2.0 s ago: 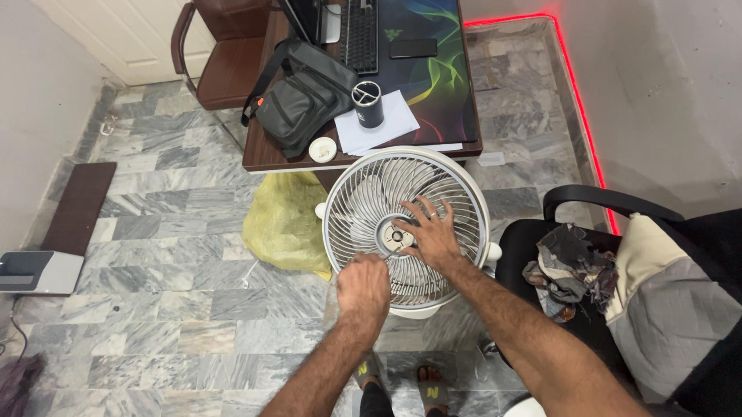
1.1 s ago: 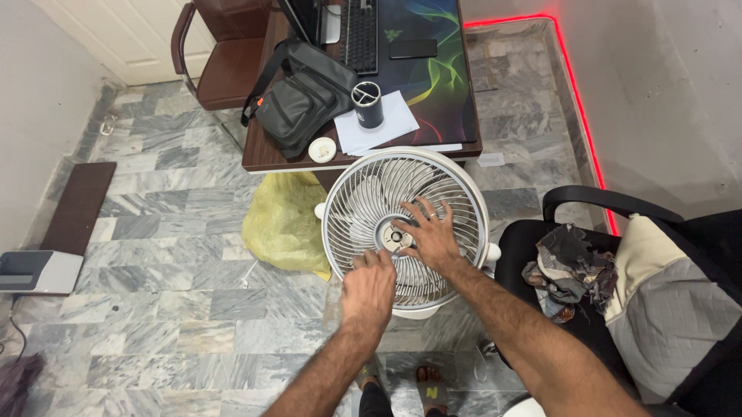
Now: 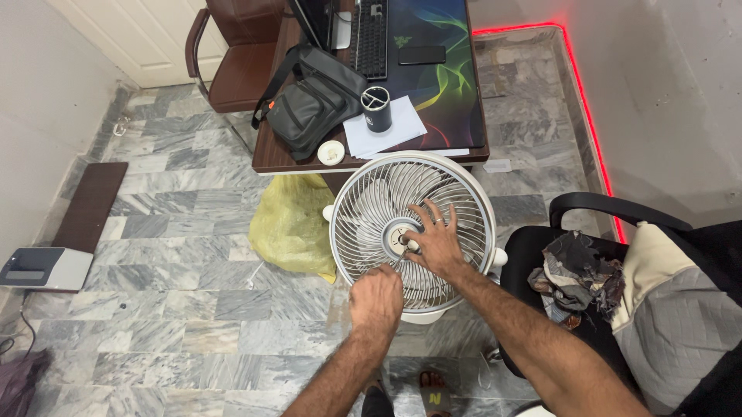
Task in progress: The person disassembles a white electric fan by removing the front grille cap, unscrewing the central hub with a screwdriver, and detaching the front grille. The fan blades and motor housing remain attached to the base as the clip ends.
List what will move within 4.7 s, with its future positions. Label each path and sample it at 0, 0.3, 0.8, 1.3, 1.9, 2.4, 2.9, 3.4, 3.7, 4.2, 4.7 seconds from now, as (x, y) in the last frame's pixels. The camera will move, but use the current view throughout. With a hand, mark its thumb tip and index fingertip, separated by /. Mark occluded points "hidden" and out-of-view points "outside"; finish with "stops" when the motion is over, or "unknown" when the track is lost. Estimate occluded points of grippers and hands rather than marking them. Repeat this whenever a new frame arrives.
green-handled screwdriver: (393, 265) (391, 264) (391, 265) (393, 263) (392, 261) (394, 264) (391, 265) (354, 277) (373, 272) (389, 254) (390, 249)
left hand: (387, 284)/(378, 275) (388, 294)/(383, 274) (378, 299)/(376, 273) (379, 301)/(376, 267) (377, 286)/(372, 263) (384, 280)/(380, 279) (383, 276)/(370, 275) (349, 294)/(346, 292) (368, 285)/(370, 282) (401, 262)/(396, 256) (407, 260)/(391, 259)
right hand: (407, 262)/(408, 244) (407, 261)/(409, 249) (408, 262)/(409, 251) (407, 262)/(408, 252) (409, 262)/(409, 253) (409, 262)/(409, 254) (408, 261)/(409, 251) (411, 263)/(413, 255) (414, 265)/(417, 257) (416, 275)/(420, 264) (420, 278)/(423, 268)

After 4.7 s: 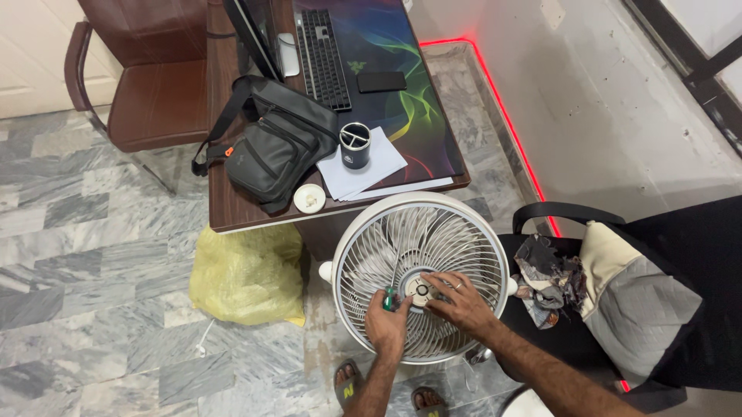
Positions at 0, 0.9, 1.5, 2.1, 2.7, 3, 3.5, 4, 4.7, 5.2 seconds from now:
green-handled screwdriver: (391, 290) (384, 284) (308, 321) (295, 321) (403, 305) (470, 320) (502, 338) (499, 335) (487, 346) (420, 331)
round cream hub plate: (421, 290) (421, 290) (421, 290) (421, 290) (421, 290) (421, 290) (418, 283) (418, 283) (414, 288) (380, 301)
left hand: (412, 298)/(393, 299) (400, 288)/(388, 298) (323, 328)/(321, 343) (309, 328)/(306, 339) (408, 326)/(406, 326) (414, 317)/(396, 300) (423, 302)/(399, 265) (422, 298)/(401, 267) (424, 298)/(401, 274) (361, 308)/(386, 288)
right hand: (430, 314)/(430, 303) (437, 278)/(430, 277) (332, 209)/(333, 198) (329, 185)/(333, 201) (427, 283)/(397, 284) (480, 299)/(468, 319) (508, 317)/(489, 335) (504, 315)/(488, 332) (487, 306)/(471, 323) (400, 305)/(393, 306)

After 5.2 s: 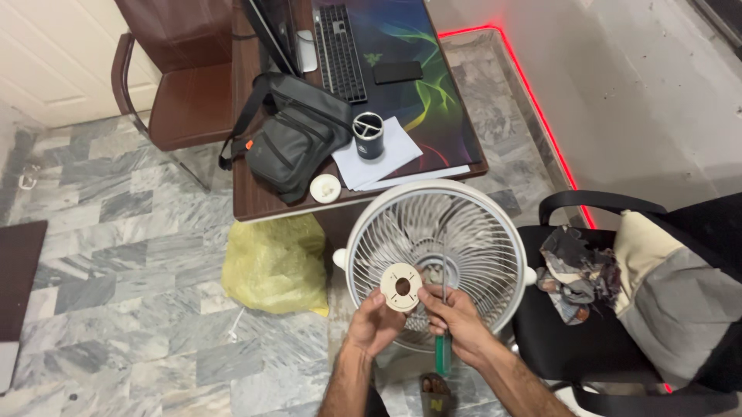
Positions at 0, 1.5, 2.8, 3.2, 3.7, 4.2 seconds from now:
green-handled screwdriver: (443, 319) (455, 302) (398, 260) hidden hidden hidden
round cream hub plate: (401, 286) (330, 183) stops
left hand: (382, 292)/(409, 275) (378, 277)/(374, 273) (412, 269)/(401, 268) (411, 268)/(385, 253) (405, 274)/(355, 244) (400, 258)/(367, 244)
right hand: (423, 292)/(416, 294) (470, 273)/(435, 284) (453, 274)/(462, 275) (451, 274)/(480, 258) (454, 282)/(501, 260) (456, 283)/(498, 260)

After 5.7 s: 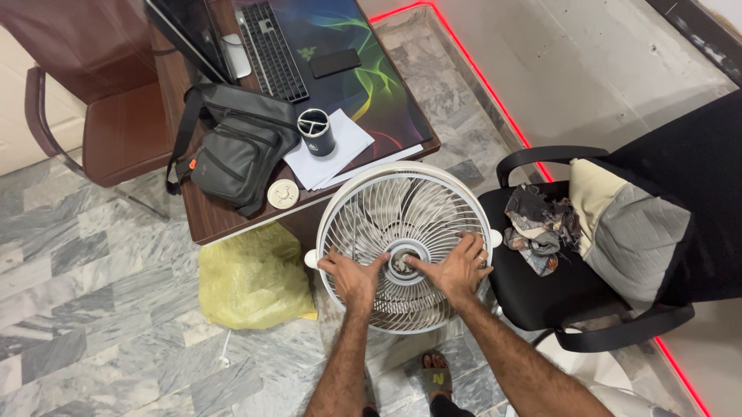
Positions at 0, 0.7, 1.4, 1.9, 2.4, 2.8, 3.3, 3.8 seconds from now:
green-handled screwdriver: hidden hidden hidden (626, 371) (549, 290) (545, 294) (539, 313) (478, 296)
grey spiral fan grille: (406, 256) (429, 266) (525, 293) (585, 310) (605, 297) (594, 295) (628, 292) (623, 293)
left hand: (387, 255)/(328, 249) (367, 277)/(330, 261) (460, 317)/(466, 303) (592, 377)/(596, 362) (561, 321)/(557, 305) (562, 325)/(557, 310) (565, 324)/(559, 307) (495, 309)/(485, 278)
right hand: (408, 261)/(465, 236) (447, 273)/(500, 249) (538, 301)/(593, 294) (646, 360)/(615, 343) (635, 343)/(615, 328) (628, 331)/(608, 329) (691, 334)/(650, 328) (542, 268)/(534, 279)

